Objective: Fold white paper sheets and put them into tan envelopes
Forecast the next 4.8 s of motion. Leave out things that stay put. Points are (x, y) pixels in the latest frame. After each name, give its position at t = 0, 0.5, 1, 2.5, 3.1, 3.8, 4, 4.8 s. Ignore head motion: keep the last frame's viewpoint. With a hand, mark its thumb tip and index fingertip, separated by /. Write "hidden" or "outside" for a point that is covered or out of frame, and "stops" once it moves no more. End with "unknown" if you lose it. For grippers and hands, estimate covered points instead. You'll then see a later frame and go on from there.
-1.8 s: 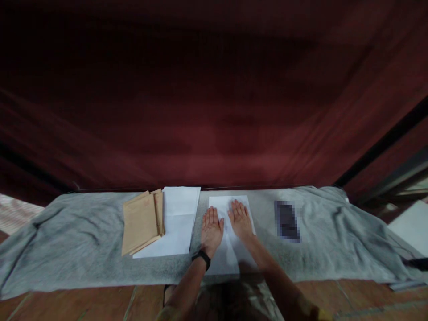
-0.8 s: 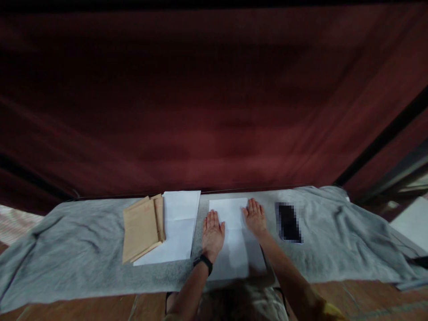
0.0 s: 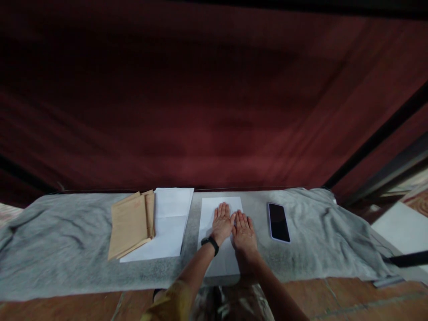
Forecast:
left hand: (232, 216)/(228, 205) (217, 210)/(214, 200) (216, 238)/(214, 223) (211, 276)/(208, 253) (203, 279)/(209, 258) (200, 267)/(205, 262) (198, 263)/(202, 259) (200, 259)/(204, 253)
right hand: (234, 227)/(234, 215) (233, 226)/(236, 214) (233, 227)/(236, 214) (242, 258)/(245, 241) (242, 257)/(245, 240) (256, 259)/(246, 245) (258, 261)/(247, 246) (251, 257)/(245, 252)

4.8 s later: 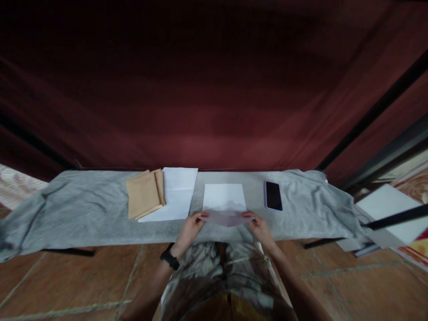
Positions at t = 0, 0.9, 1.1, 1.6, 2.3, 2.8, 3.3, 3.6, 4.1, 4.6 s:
white paper sheet: (225, 207) (225, 199) (224, 198) (224, 205) stops
left hand: (204, 220)/(208, 217) (204, 206)/(203, 202) (204, 206)/(201, 197) (206, 213)/(208, 202) (218, 212)/(214, 201) (228, 207)/(225, 197) (223, 209)/(224, 197) stops
right hand: (247, 220)/(243, 217) (245, 206)/(242, 207) (244, 206)/(243, 199) (246, 211)/(246, 202) (232, 212)/(233, 201) (237, 214)/(239, 202) (226, 207)/(226, 199) (222, 202)/(219, 195) (225, 202)/(225, 193) (234, 204)/(237, 194)

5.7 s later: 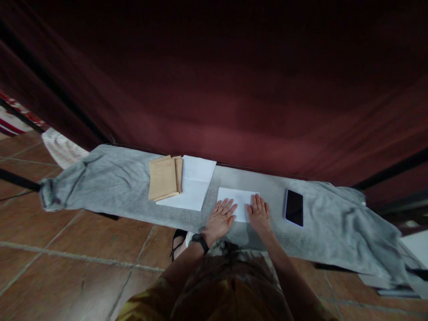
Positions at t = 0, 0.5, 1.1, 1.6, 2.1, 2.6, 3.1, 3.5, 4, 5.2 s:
left hand: (234, 218)/(237, 207) (235, 219)/(237, 206) (234, 219)/(237, 207) (236, 221)/(241, 212) (241, 215)/(244, 203) (235, 206)/(232, 193) (234, 206)/(229, 192) (231, 206)/(229, 193) (230, 206)/(228, 193) (231, 201)/(226, 190)
right hand: (250, 207)/(254, 196) (238, 203)/(236, 194) (240, 227)/(237, 214) (240, 234)/(237, 222) (240, 233)/(237, 222) (240, 231)/(238, 217) (252, 227)/(260, 213) (243, 213)/(246, 201) (241, 203)/(245, 193) (252, 204)/(257, 196)

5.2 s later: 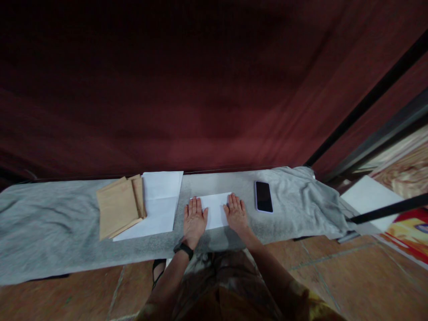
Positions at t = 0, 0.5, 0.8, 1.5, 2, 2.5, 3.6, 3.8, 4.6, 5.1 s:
left hand: (205, 210)/(198, 200) (204, 211)/(198, 200) (205, 210)/(198, 200) (206, 210)/(198, 200) (205, 211)/(199, 200) (201, 215)/(195, 204) (217, 233)/(218, 217) (222, 236)/(218, 220) (216, 237)/(208, 220) (212, 228)/(211, 211)
right hand: (226, 207)/(229, 196) (208, 209)/(210, 198) (219, 206)/(222, 195) (228, 212)/(233, 201) (218, 224)/(219, 210) (230, 223)/(233, 209) (219, 231)/(217, 217) (224, 231)/(222, 216) (232, 227)/(234, 213) (217, 224)/(216, 210)

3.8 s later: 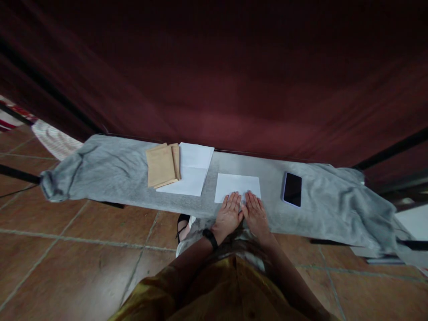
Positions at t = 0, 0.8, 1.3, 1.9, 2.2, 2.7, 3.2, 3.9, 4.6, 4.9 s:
left hand: (242, 212)/(241, 197) (237, 211)/(232, 195) (234, 203)/(235, 188) (227, 198)/(223, 184) (228, 195)/(225, 182) (236, 189)/(236, 179) (235, 185)/(229, 175) (234, 185)/(229, 174) (228, 190)/(222, 179) (227, 194)/(222, 183)
right hand: (244, 208)/(245, 195) (253, 207)/(257, 195) (240, 200)/(240, 188) (250, 199)/(254, 188) (251, 193)/(254, 184) (238, 185)/(239, 178) (250, 185)/(255, 177) (241, 194)/(246, 184) (252, 197)/(258, 187) (252, 197)/(258, 186)

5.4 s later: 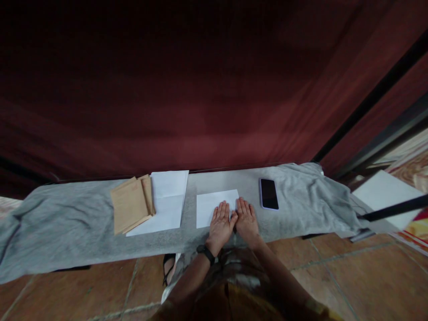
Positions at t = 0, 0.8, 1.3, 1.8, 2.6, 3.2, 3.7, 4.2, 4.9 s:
white paper sheet: (219, 208) (219, 208) (219, 208) (219, 208) (219, 209) (228, 191) (216, 208) (221, 215) (221, 213)
left hand: (234, 217)/(229, 205) (219, 214)/(214, 202) (214, 220)/(213, 207) (217, 219)/(214, 206) (215, 220)/(213, 209) (208, 217)/(208, 206) (209, 222)/(207, 215) (201, 213)/(200, 199) (226, 218)/(222, 206)
right hand: (236, 214)/(237, 201) (235, 213)/(237, 201) (215, 211)/(216, 200) (230, 211)/(232, 199) (239, 212)/(238, 212) (244, 199)/(240, 193) (217, 229)/(210, 224) (226, 217)/(226, 205) (226, 217)/(222, 206)

